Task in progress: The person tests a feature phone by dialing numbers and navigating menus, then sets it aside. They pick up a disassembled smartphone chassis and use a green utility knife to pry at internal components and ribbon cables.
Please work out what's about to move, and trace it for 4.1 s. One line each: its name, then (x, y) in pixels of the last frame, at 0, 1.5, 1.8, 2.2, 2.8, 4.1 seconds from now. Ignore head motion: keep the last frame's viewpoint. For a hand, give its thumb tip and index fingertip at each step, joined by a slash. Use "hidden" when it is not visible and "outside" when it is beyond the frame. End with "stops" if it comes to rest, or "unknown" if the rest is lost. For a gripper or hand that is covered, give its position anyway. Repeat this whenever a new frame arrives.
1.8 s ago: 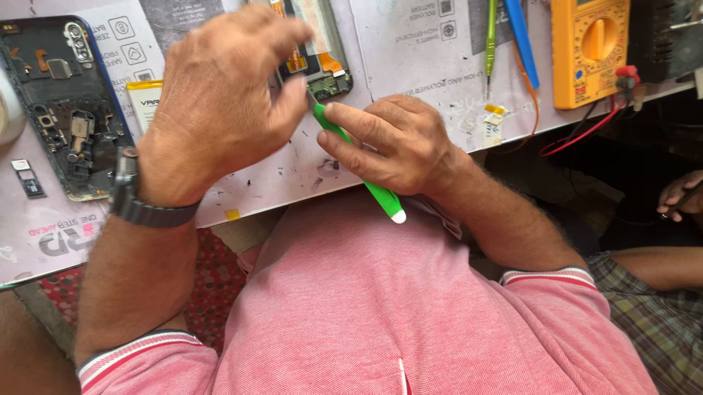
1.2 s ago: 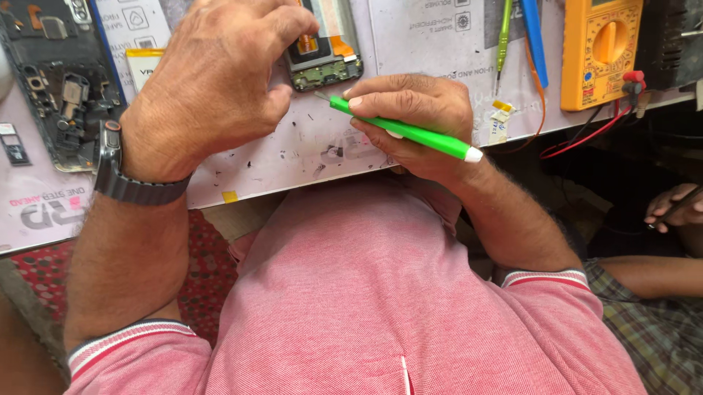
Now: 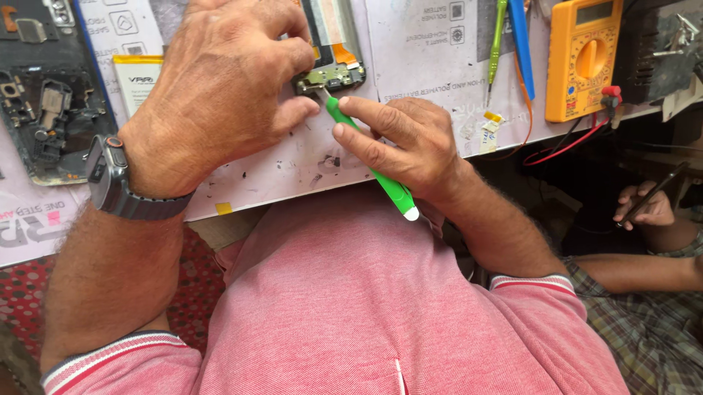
green utility knife: (370, 157) (453, 110) (460, 108) (466, 99) (470, 98) (454, 99)
smartphone chassis with orange ribbon cables: (323, 25) (313, 19) (311, 21) (309, 16) (308, 20) (312, 34)
left hand: (311, 106)/(304, 70) (310, 111)/(303, 75) (306, 115)/(300, 78) (311, 113)/(302, 81) (307, 118)/(304, 85) (311, 117)/(300, 107)
right hand: (349, 138)/(340, 128) (399, 94)/(415, 75) (403, 92)/(419, 75) (407, 84)/(424, 65) (411, 83)/(430, 65) (411, 103)/(414, 76)

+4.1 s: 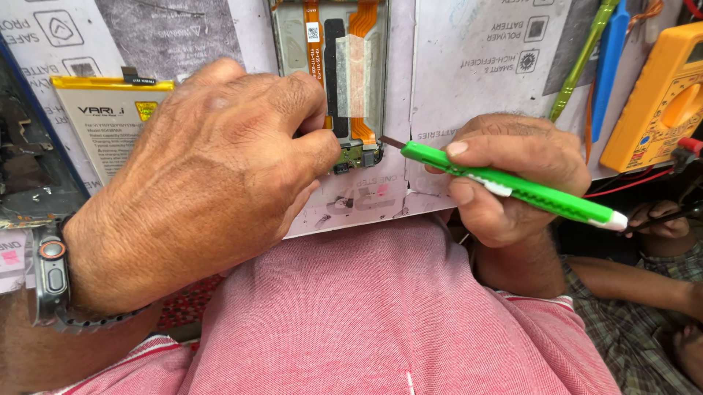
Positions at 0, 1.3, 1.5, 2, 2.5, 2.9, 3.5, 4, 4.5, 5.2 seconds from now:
green utility knife: (509, 184) (485, 172) (485, 171) (486, 170) (484, 168) (480, 167) (479, 166) (493, 167) (458, 223) (437, 218)
left hand: (322, 176)/(310, 164) (315, 174)/(309, 170) (310, 172)/(308, 169) (307, 169)/(309, 166) (309, 169)/(309, 167) (315, 171)/(309, 165) (321, 177)/(312, 164) (317, 180)/(306, 161) (310, 172)/(307, 143) (311, 171)/(304, 142)
right hand: (450, 171)/(461, 143) (433, 189)/(441, 140) (435, 190)/(442, 138) (433, 187)/(442, 137) (433, 185)/(442, 134) (428, 185)/(438, 136) (425, 187)/(437, 136) (439, 179)/(455, 133) (423, 196)/(440, 196) (401, 208)/(411, 205)

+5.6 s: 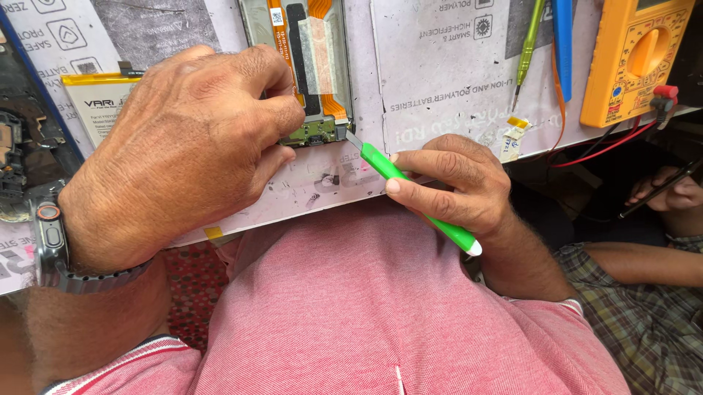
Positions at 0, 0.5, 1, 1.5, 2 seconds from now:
green utility knife: (416, 195) (413, 197) (407, 200) (409, 201) (439, 191)
right hand: (388, 194)/(387, 184) (390, 199)/(383, 185) (388, 193)/(378, 187) (388, 197)/(383, 189) (403, 174)/(426, 157)

